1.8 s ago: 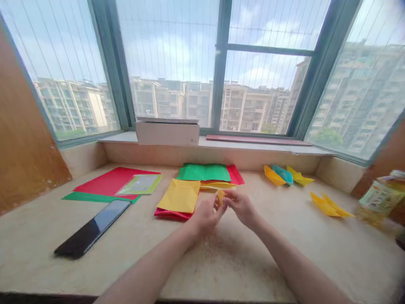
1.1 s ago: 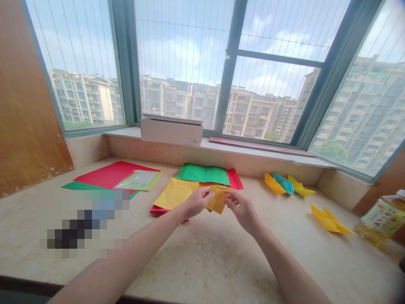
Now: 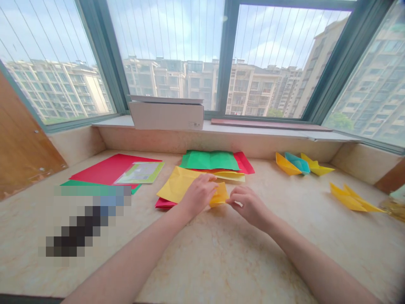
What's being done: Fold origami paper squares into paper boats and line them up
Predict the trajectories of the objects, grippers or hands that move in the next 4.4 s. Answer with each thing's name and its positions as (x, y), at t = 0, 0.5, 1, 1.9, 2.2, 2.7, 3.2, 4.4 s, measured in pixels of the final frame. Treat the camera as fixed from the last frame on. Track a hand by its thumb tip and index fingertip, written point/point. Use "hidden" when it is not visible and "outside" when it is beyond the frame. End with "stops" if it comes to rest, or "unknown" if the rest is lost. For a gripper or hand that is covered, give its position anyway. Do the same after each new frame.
partly folded yellow origami paper: (218, 195) (220, 205) (221, 201) (223, 203) (225, 203) (227, 202) (228, 202) (230, 193)
left hand: (215, 189)/(220, 189) (218, 198)/(217, 203) (213, 192)/(220, 187) (210, 190)/(221, 183) (219, 200)/(223, 198) (221, 203)/(225, 201) (222, 203)/(228, 199) (226, 198)/(230, 189)
right hand: (228, 202)/(227, 208) (225, 214)/(227, 220) (231, 214)/(226, 212) (235, 212)/(229, 215) (236, 202)/(234, 206) (237, 193)/(235, 197) (238, 193)/(233, 191) (242, 192)/(233, 194)

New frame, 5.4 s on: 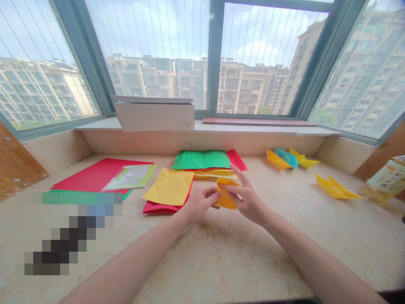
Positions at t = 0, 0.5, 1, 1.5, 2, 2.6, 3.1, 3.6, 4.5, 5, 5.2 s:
partly folded yellow origami paper: (226, 193) (225, 187) (227, 192) (223, 192) (224, 191) (223, 199) (220, 195) (220, 201) (217, 204) (216, 198) (215, 200)
left hand: (225, 194)/(228, 195) (222, 190)/(226, 188) (225, 195)/(228, 191) (222, 190)/(224, 189) (222, 188)/(222, 188) (225, 194)/(229, 195) (220, 193)/(223, 190) (229, 206)/(227, 198) (223, 206)/(225, 195) (222, 199)/(223, 189) (220, 200)/(222, 192)
right hand: (228, 192)/(219, 187) (229, 189)/(222, 188) (226, 192)/(221, 190) (229, 191)/(222, 187) (228, 190)/(223, 182) (232, 186)/(229, 173) (234, 185)/(229, 177) (230, 189)/(223, 186) (229, 189)/(229, 189) (234, 188)/(233, 190) (229, 192)/(226, 185)

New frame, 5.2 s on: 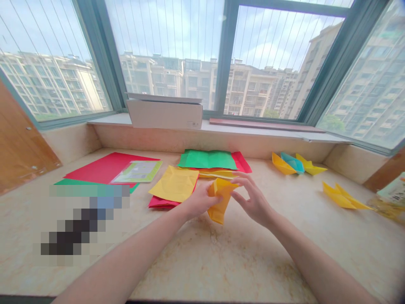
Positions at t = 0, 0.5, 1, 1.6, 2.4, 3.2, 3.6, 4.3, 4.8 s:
right hand: (234, 192)/(232, 184) (235, 192)/(226, 184) (234, 194)/(226, 190) (233, 194)/(229, 191) (233, 192)/(229, 189) (235, 190)/(231, 192) (234, 194)/(232, 193) (239, 196)/(236, 200) (238, 200)/(233, 207)

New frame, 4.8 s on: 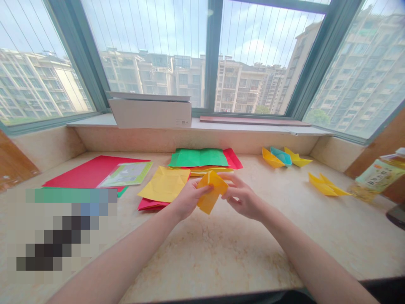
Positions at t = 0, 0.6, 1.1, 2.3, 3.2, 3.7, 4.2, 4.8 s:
partly folded yellow origami paper: (211, 191) (215, 196) (216, 203) (216, 199) (217, 197) (219, 193) stops
left hand: (215, 186)/(217, 185) (220, 198)/(220, 191) (219, 206)/(224, 198) (222, 197)/(224, 196) (216, 183)/(221, 190) (219, 184)/(225, 184) (218, 185)/(222, 186) (219, 186)/(224, 183)
right hand: (228, 197)/(224, 204) (229, 185)/(225, 173) (223, 195)/(217, 179) (217, 194)/(216, 182) (223, 185)/(220, 182) (225, 180)/(228, 177) (222, 184)/(222, 177) (227, 179)/(227, 191)

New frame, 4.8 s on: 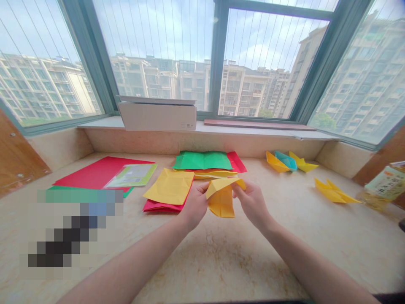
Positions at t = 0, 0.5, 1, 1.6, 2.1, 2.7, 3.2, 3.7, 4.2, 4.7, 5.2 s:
partly folded yellow origami paper: (223, 196) (221, 198) (222, 196) (222, 195) (222, 198) (229, 193) (231, 196) (230, 193) (230, 194) (228, 203) (230, 212)
left hand: (224, 190)/(229, 186) (224, 191)/(228, 189) (222, 192)/(227, 190) (217, 183)/(224, 188) (210, 187)/(215, 179) (221, 190)/(220, 173) (225, 188)/(229, 190) (221, 184)/(227, 191) (226, 194)/(227, 195) (229, 200)/(230, 200) (230, 209)/(230, 212)
right hand: (232, 182)/(232, 194) (234, 188)/(226, 190) (235, 186)/(231, 190) (234, 189)/(227, 177) (234, 192)/(224, 181) (239, 187)/(230, 185) (238, 187)/(231, 188) (234, 180)/(230, 176) (233, 183)/(230, 176) (233, 182)/(229, 183) (229, 187)/(225, 193)

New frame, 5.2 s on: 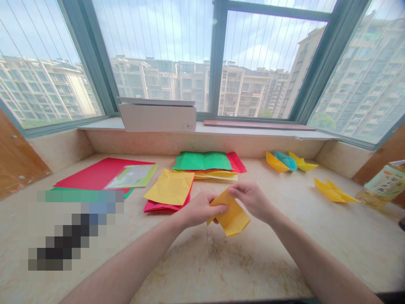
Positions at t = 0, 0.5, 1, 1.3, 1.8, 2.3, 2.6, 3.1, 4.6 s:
partly folded yellow origami paper: (230, 212) (218, 187) (219, 190) (223, 197) (225, 205) (213, 186) (214, 186) (214, 187) (212, 183)
left hand: (230, 209)/(230, 212) (219, 185)/(217, 184) (217, 185)/(219, 189) (223, 194)/(224, 191) (226, 200)/(223, 206) (213, 182)/(211, 186) (213, 182)/(211, 186) (214, 181)/(210, 187) (207, 179)/(207, 183)
right hand: (229, 188)/(225, 193) (233, 187)/(225, 180) (232, 187)/(228, 188) (232, 187)/(228, 186) (230, 188)/(227, 186) (227, 193)/(224, 185) (227, 193)/(225, 183) (230, 189)/(226, 181) (226, 193)/(224, 195)

